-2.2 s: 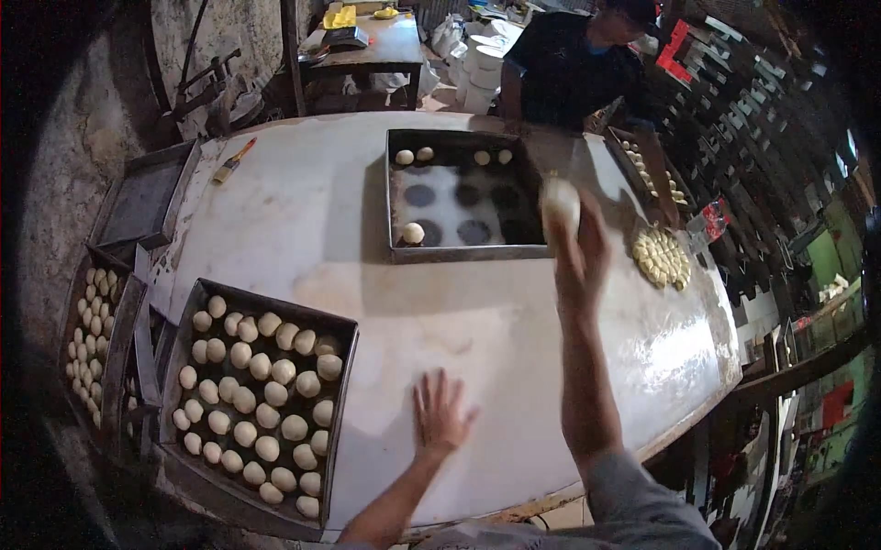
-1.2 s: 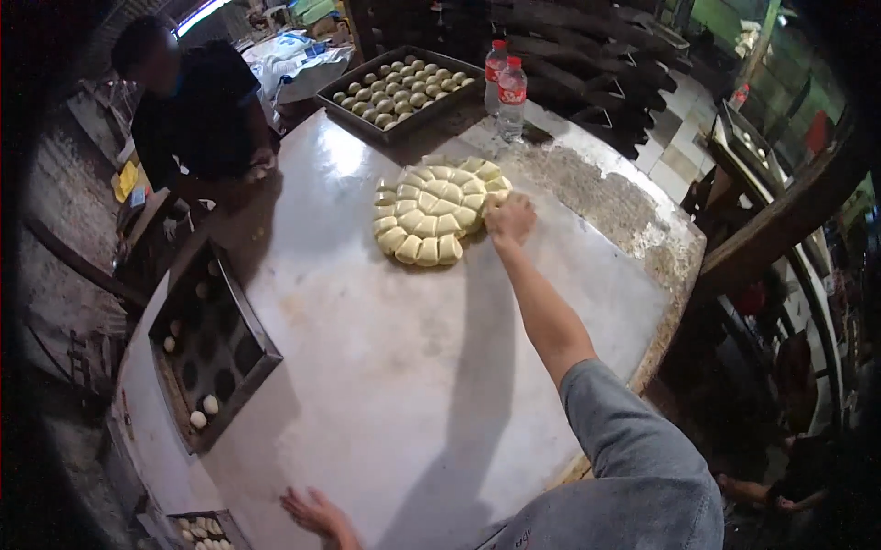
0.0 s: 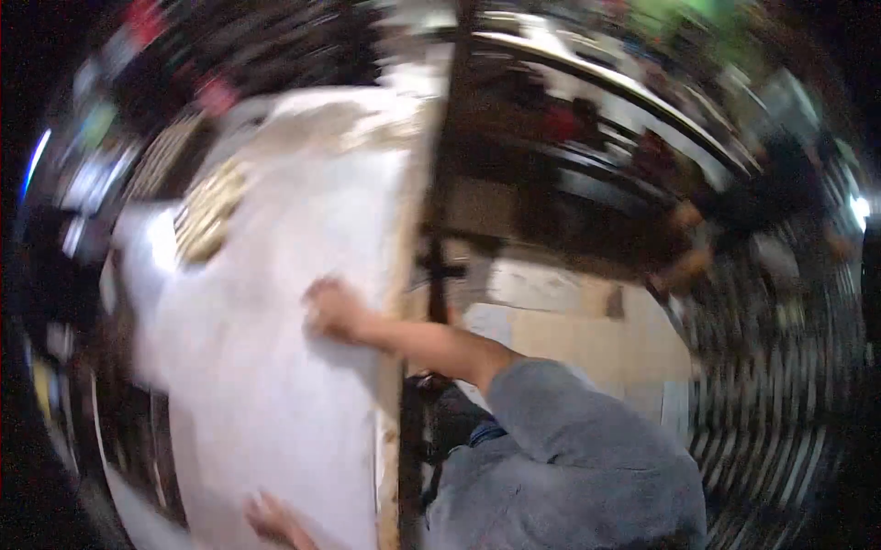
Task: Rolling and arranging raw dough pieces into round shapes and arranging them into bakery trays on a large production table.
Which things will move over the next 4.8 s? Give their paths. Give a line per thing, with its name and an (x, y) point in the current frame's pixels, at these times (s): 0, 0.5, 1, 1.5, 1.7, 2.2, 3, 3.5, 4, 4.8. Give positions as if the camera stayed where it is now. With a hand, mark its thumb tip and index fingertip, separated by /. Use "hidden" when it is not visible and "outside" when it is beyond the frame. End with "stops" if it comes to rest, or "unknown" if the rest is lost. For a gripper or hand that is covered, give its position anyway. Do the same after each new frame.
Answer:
pale dough ball: hidden (299, 539) (315, 535) (112, 460) (127, 473) (167, 503) stops
pale dough ball: (321, 311) (298, 282) (303, 277) (311, 402) (221, 487) (158, 464) stops
pale dough ball: hidden hidden hidden hidden hidden hidden hidden hidden (329, 496) (280, 446)
pale dough ball: hidden hidden hidden hidden hidden hidden (227, 188) (289, 259) (340, 328) (274, 339)
left hand: (265, 508)/(258, 515) (286, 524)/(285, 531) (306, 524)/(302, 530) (116, 472)/(111, 475) (151, 457)/(155, 457) (282, 488)/(274, 486) (268, 489)/(258, 492) (279, 352)/(279, 343) (323, 501)/(319, 506) (275, 438)/(273, 442)
right hand: (304, 337)/(299, 325) (296, 299)/(292, 291) (304, 287)/(298, 277) (307, 411)/(296, 397) (220, 489)/(209, 478) (151, 448)/(149, 439) (225, 177)/(229, 166) (285, 247)/(283, 255) (346, 323)/(348, 311) (275, 350)/(271, 343)

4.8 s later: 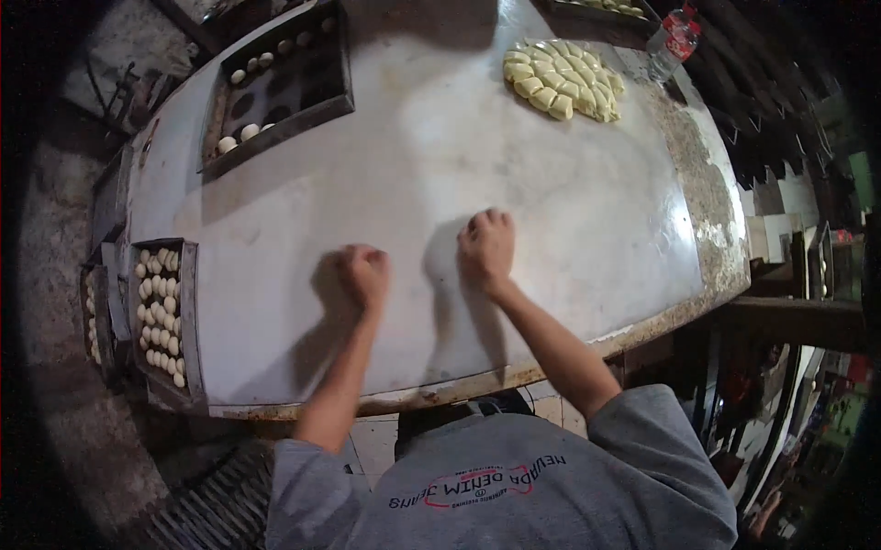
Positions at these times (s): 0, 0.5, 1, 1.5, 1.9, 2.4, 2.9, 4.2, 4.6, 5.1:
pale dough ball: (363, 264) (296, 292) (300, 290) (240, 139) (278, 111) stops
pale dough ball: (482, 234) (535, 206) (552, 232) (560, 265) (532, 327) (507, 314) (368, 209) (298, 109) stops
pale dough ball: hidden hidden hidden hidden hidden hidden hidden (552, 124) (521, 136) (461, 302)
left hand: (373, 267)/(368, 268) (312, 283)/(304, 283) (308, 284)/(304, 283) (240, 146)/(232, 137) (267, 149)/(254, 135) (260, 270)/(255, 265) (259, 260)/(256, 258) (319, 283)/(318, 282) (395, 300)/(397, 296) (372, 308)/(372, 307)
right hand: (470, 239)/(476, 232) (526, 206)/(532, 200) (552, 221)/(558, 223) (563, 252)/(569, 251) (541, 319)/(547, 313) (504, 300)/(509, 300) (391, 203)/(394, 198) (560, 122)/(557, 127) (524, 132)/(523, 131) (475, 292)/(470, 280)

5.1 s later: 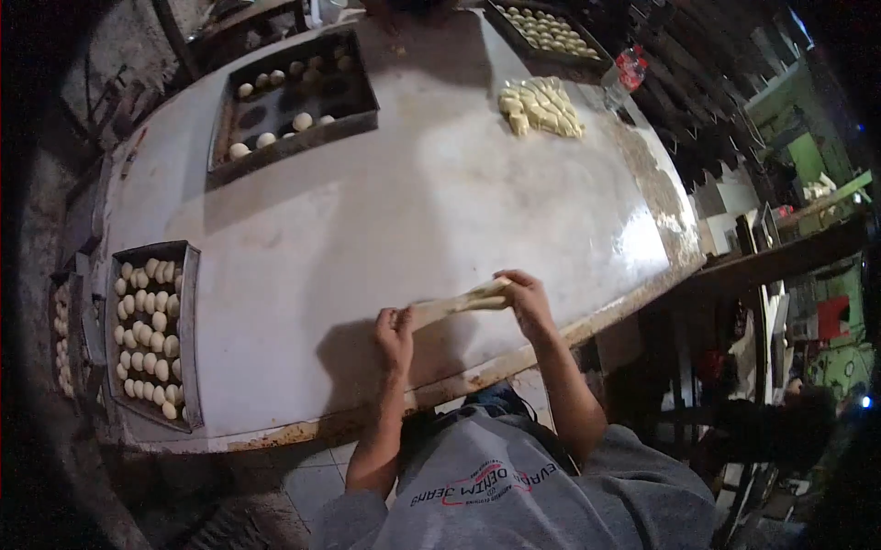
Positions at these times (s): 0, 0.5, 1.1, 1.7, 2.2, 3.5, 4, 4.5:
pale dough ball: (409, 318) (379, 263) (356, 269) (341, 311) (183, 60) (255, 135) stops
pale dough ball: (493, 291) (544, 230) (557, 202) (555, 230) (463, 371) (282, 108) stops
pale dough ball: hidden hidden hidden hidden hidden hidden (564, 125) (567, 161)
left hand: (407, 308)/(402, 310) (394, 250)/(389, 253) (364, 252)/(362, 259) (355, 302)/(347, 299) (177, 60)/(167, 62) (314, 305)/(295, 285) (303, 283)/(295, 283) (351, 273)/(334, 271)
right hand: (502, 283)/(494, 275) (529, 223)/(536, 218) (544, 200)/(551, 193) (552, 225)/(556, 219) (489, 369)/(490, 356) (586, 200)/(596, 197) (571, 114)/(575, 120) (565, 158)/(566, 159)

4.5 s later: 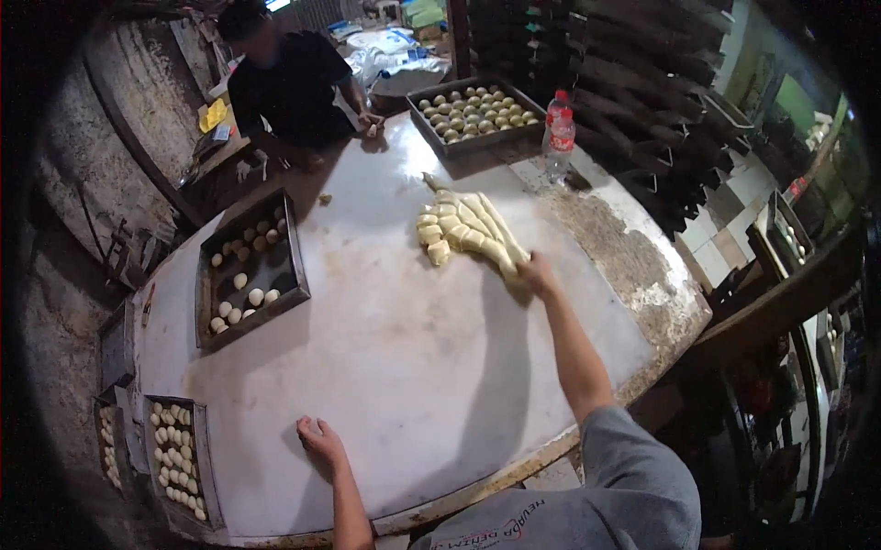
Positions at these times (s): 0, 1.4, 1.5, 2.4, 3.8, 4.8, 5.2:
pale dough ball: hidden (338, 461) (331, 451) (334, 480) (243, 295) stops
pale dough ball: (522, 264) (504, 408) (510, 396) (493, 395) (271, 168) (267, 271) (267, 271)
pale dough ball: hidden hidden hidden hidden hidden (454, 252) (434, 252)
pale dough ball: hidden hidden hidden hidden hidden (501, 253) (598, 456)
left hand: (318, 421)/(305, 419) (350, 465)/(337, 455) (341, 451)/(326, 444) (330, 468)/(325, 469) (317, 452)/(304, 429) (333, 419)/(316, 412) (440, 245)/(424, 251)
right hand: (516, 263)/(522, 261) (492, 415)/(510, 394) (498, 398)/(516, 380) (493, 386)/(493, 380) (278, 226)/(292, 213) (498, 244)/(508, 237) (600, 439)/(600, 428)

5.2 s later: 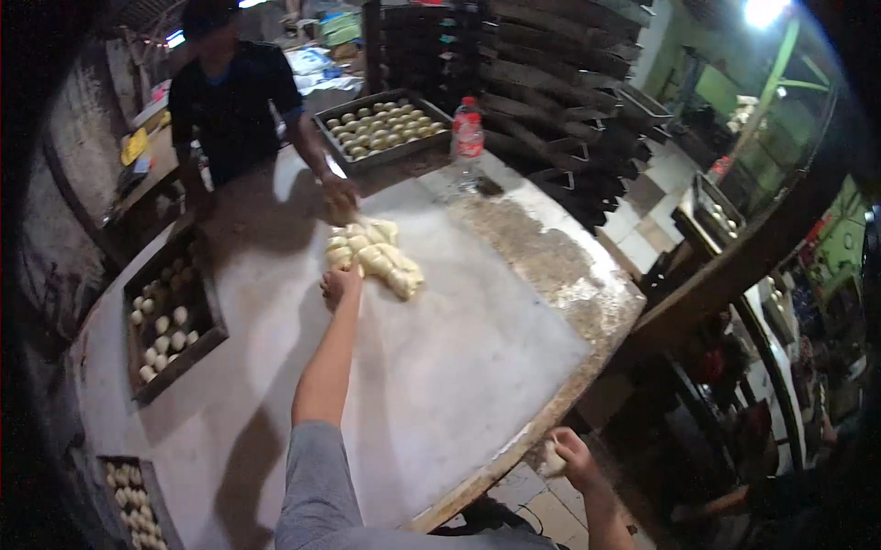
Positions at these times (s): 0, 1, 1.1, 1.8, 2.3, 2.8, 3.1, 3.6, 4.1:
pale dough ball: (344, 272) (282, 504) (294, 532) (240, 533) (181, 467) (133, 354) (137, 347) stops
pale dough ball: (551, 458) (365, 441) (397, 471) (429, 419) (420, 446) (210, 435) (162, 273) (176, 317) (176, 317)
pale dough ball: hidden hidden hidden hidden hidden hidden hidden (358, 248) (338, 245)
left hand: (350, 264)/(335, 273) (290, 488)/(290, 491) (305, 518)/(304, 521) (244, 524)/(243, 525) (199, 471)/(192, 455) (150, 352)/(146, 344) (247, 461)/(236, 441) (235, 451)/(234, 454) (350, 235)/(350, 236)
right hand: (548, 441)/(546, 430) (347, 441)/(353, 437) (388, 473)/(382, 467) (429, 415)/(425, 407) (416, 438)/(418, 428) (218, 450)/(234, 410) (168, 275)/(181, 272) (472, 337)/(483, 335) (430, 308)/(431, 309)

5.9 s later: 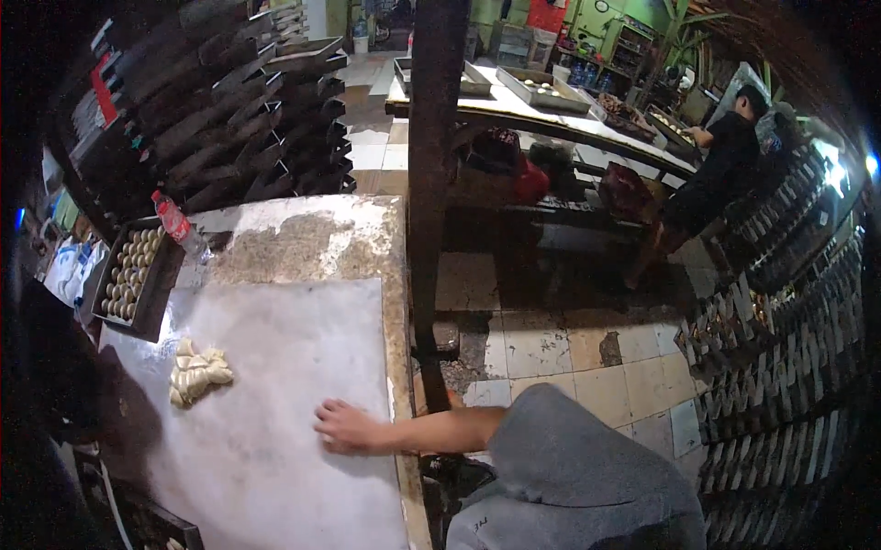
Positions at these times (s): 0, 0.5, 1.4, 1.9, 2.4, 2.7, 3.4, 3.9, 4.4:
pale dough ball: (335, 428) (341, 431) (408, 540) outside (179, 530) (179, 530) hidden hidden hidden
pale dough piece: hidden hidden hidden hidden hidden hidden (240, 370) (356, 422) (356, 440)
pale dough piece: hidden hidden hidden hidden hidden hidden hidden (250, 385) (296, 475)
right hand: (327, 440)/(325, 429) (336, 442)/(332, 435) (409, 530)/(399, 524) outside (169, 500)/(153, 469) (263, 329)/(269, 319) (233, 368)/(241, 358) (356, 423)/(355, 407) (357, 447)/(347, 438)

